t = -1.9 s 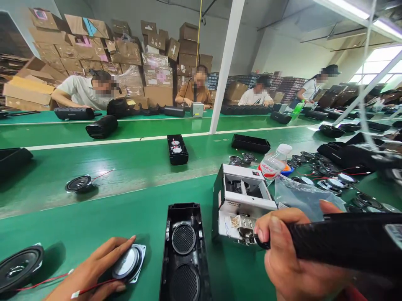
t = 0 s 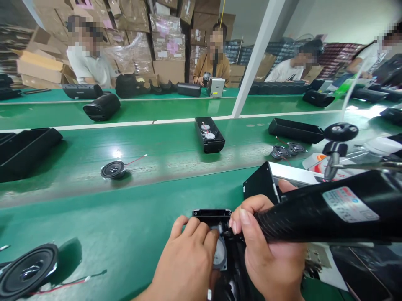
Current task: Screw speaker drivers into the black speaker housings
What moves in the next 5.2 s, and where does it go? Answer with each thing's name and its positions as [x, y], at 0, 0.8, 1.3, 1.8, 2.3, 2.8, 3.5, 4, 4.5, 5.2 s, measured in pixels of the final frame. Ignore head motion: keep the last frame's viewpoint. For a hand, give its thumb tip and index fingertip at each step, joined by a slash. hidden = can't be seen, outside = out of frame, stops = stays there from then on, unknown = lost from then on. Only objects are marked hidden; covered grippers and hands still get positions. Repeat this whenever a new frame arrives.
black electric screwdriver: [320, 211] [281, 206] hidden outside outside outside hidden hidden hidden hidden
speaker driver with red wire: [217, 251] [215, 248] [216, 253] [220, 255] [222, 256] [221, 254] [226, 257] [229, 258] [228, 262] [223, 258]
left hand: [212, 268]/[217, 240] [209, 262]/[220, 247] [209, 266]/[221, 239] [211, 272]/[223, 244] [210, 275]/[223, 240] [214, 275]/[231, 243] [235, 290]/[225, 267] [227, 282]/[221, 276] [219, 272]/[228, 277] [213, 270]/[232, 268]
right hand: [241, 207]/[276, 179] [229, 211]/[242, 211] unknown

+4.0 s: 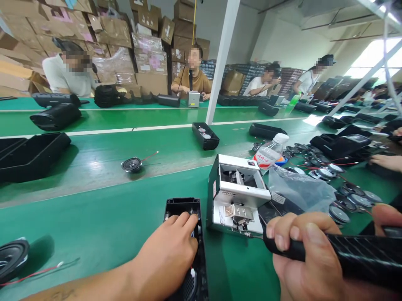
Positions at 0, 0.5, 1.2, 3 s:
black electric screwdriver: [342, 253] [330, 255] [260, 247] [339, 244]
speaker driver with red wire: [192, 234] [188, 234] [184, 231] hidden
left hand: [188, 251]/[185, 249] [180, 242]/[187, 245] [176, 242]/[189, 236] [222, 199]/[228, 208]
right hand: [298, 217]/[378, 203] [297, 223]/[350, 203] [224, 226]/[258, 205] [282, 203]/[295, 204]

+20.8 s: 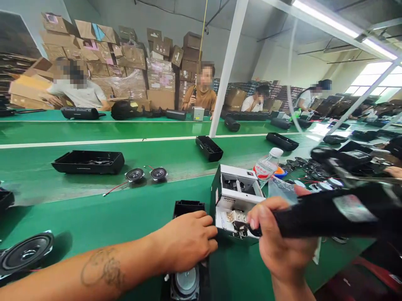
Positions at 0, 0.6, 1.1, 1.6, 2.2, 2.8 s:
black electric screwdriver: [327, 214] [274, 222] [233, 228] [223, 214] [234, 209] [232, 212]
black speaker housing: [187, 263] [158, 272] [174, 270] stops
speaker driver with red wire: hidden outside outside outside [166, 297] outside
speaker driver with red wire: [187, 280] [164, 253] [175, 261] stops
left hand: [207, 249]/[205, 249] [143, 253]/[159, 237] [153, 287]/[161, 225] [158, 283]/[167, 222] [155, 272]/[170, 221] [152, 268]/[166, 223]

